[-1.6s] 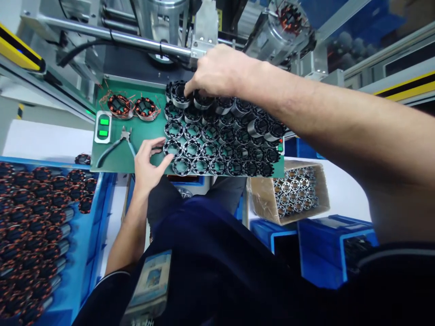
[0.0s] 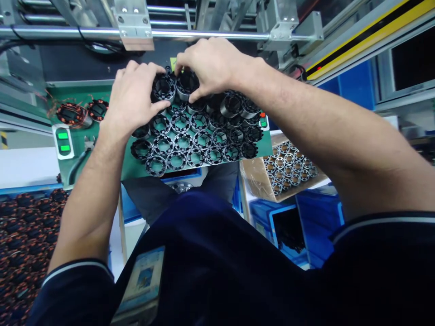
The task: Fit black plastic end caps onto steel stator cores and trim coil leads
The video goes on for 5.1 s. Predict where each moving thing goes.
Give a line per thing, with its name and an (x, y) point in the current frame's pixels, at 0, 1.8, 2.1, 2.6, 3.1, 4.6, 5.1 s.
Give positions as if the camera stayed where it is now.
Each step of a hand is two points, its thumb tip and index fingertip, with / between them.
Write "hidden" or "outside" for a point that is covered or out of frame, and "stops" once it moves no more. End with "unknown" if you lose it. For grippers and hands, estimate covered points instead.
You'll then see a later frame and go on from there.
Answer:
light blue handled wire cutters: (85, 152) (85, 152) (85, 152) (85, 152) (85, 152) (226, 179) (229, 176)
steel stator core with black end caps: (163, 89) (139, 90) (138, 87) (136, 89) (138, 90) (129, 88) (135, 87)
steel stator core with black end caps: (186, 84) (162, 85) stops
left hand: (179, 107)/(168, 74) (153, 105)/(133, 76) (154, 106)/(132, 72) (155, 103)/(135, 74) (147, 115)/(125, 72) (161, 154)/(137, 136) (155, 97)/(132, 69)

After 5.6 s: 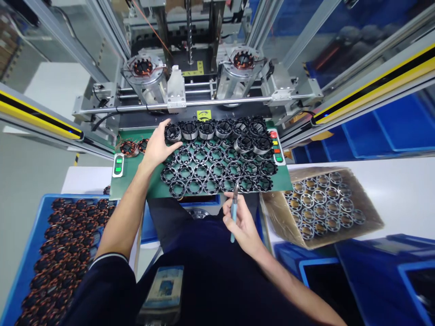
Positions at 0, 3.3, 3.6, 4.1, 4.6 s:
light blue handled wire cutters: (235, 205) hidden (160, 43) (139, 39) (211, 165)
left hand: (186, 140)/(171, 118) (143, 176)/(142, 174) (143, 177)/(142, 175) (142, 175)/(143, 176) (146, 175)/(147, 178)

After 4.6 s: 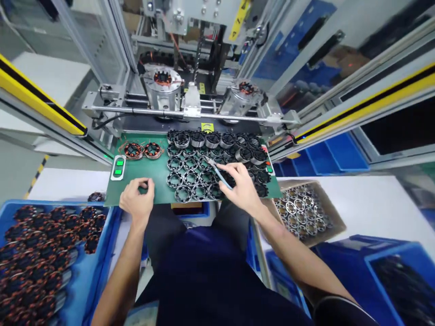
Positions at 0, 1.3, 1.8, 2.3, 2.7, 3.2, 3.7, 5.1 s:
copper-wound stator: (162, 78) (162, 76) (163, 70) (161, 141) (137, 184) (124, 174) (131, 169) (131, 169)
copper-wound stator: (246, 88) hidden hidden (244, 84) (228, 65) (144, 170) (150, 165) (150, 165)
steel stator core with black end caps: (183, 193) (183, 193) (183, 193) (183, 193) (183, 193) (183, 193) (180, 195) (199, 239)
steel stator core with black end caps: (199, 192) (199, 192) (199, 192) (199, 192) (199, 192) (199, 192) (197, 193) (239, 221)
left hand: (149, 179)/(149, 182) (176, 101)/(155, 83) (170, 80)/(158, 80) (166, 140)/(154, 153) (145, 189)/(136, 190) (131, 178)/(132, 171) (181, 206)/(178, 197) (195, 249)/(186, 244)

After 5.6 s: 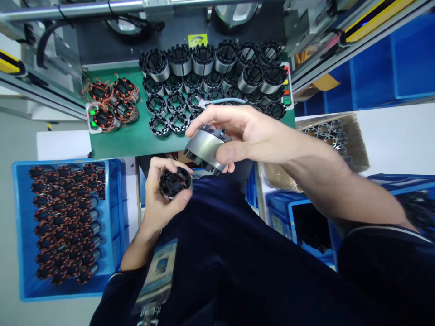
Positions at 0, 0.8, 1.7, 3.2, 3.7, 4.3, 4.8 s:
steel stator core with black end caps: (175, 183) (180, 187) (174, 178) (166, 171) (179, 149) (191, 162) (178, 157)
steel stator core with black end caps: (207, 149) (205, 153) outside outside stops
left hand: (195, 191)/(176, 172) (201, 180)/(195, 177) (170, 160)/(180, 169) (157, 148)/(172, 158) (157, 101)/(186, 124) (174, 120)/(191, 128) (161, 152)/(175, 146)
right hand: (205, 153)/(184, 135) (205, 125)/(183, 144) outside outside (186, 178)/(157, 129) (195, 181)/(174, 150) (190, 180)/(169, 142)

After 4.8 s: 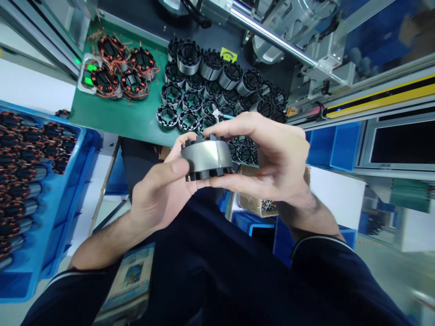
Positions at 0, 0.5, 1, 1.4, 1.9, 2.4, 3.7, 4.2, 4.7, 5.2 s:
copper-wound stator: (105, 81) (105, 81) (105, 81) (105, 81) (105, 81) (105, 81) (105, 81) (87, 91) (45, 120) (94, 188)
steel stator core with black end caps: (207, 158) (197, 153) (188, 171) outside outside outside outside stops
left hand: (201, 147)/(202, 144) (196, 149)/(201, 141) (175, 184)/(196, 134) (112, 110)/(73, 92) (98, 108)/(80, 95) (97, 102)/(88, 103) (118, 107)/(96, 84) (111, 95)/(73, 88) (42, 94)/(55, 93) (120, 179)/(110, 170)
right hand: (204, 183)/(196, 137) (192, 172)/(194, 136) (198, 192)/(185, 155) outside outside outside unknown

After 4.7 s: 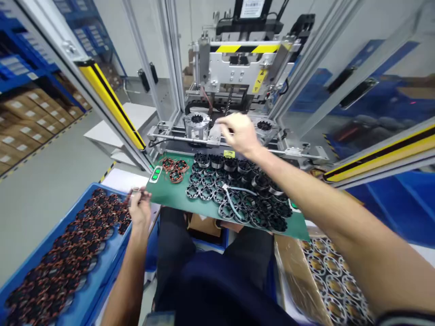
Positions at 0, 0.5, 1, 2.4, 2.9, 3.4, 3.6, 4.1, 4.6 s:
copper-wound stator: (136, 198) (143, 242) (188, 255) (198, 265) (202, 259) (210, 260) (209, 260) (209, 255) (206, 255)
left hand: (138, 186)/(141, 185) (158, 238)/(153, 230) (198, 262)/(195, 246) (212, 288)/(203, 252) (212, 258)/(213, 249) (216, 268)/(209, 246) (219, 280)/(213, 249) (213, 256)/(215, 247) (219, 268)/(214, 252)
right hand: (215, 130)/(213, 125) (210, 182)/(207, 172) (288, 209)/(297, 204) (227, 284)/(220, 279) unknown

